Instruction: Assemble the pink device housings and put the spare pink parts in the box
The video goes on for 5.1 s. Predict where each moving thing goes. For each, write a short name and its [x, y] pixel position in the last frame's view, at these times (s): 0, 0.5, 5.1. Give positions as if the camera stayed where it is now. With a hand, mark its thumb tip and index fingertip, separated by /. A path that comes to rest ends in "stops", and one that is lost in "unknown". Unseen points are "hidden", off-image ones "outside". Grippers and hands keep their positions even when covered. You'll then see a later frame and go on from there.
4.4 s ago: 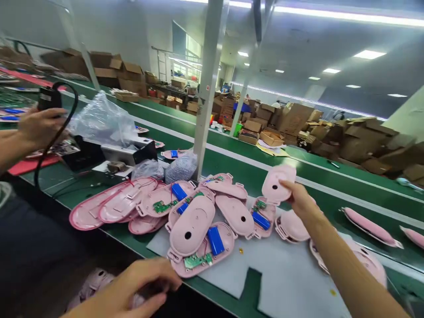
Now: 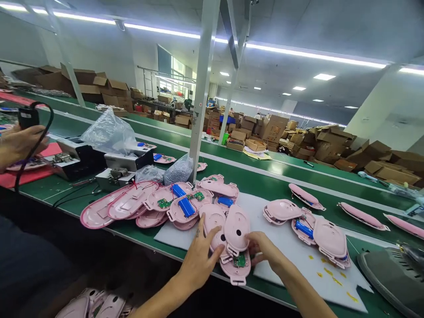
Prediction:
pink oval cover with round hole: [237, 228] [249, 224] [243, 220]
pink oval cover with round hole: [213, 225] [227, 230] hidden
pink housing with battery and circuit board: [237, 261] [245, 258] hidden
left hand: [220, 243]/[220, 226] [232, 235]/[232, 225] unknown
right hand: [241, 233]/[241, 240] [251, 223]/[249, 219] outside/[127, 315]

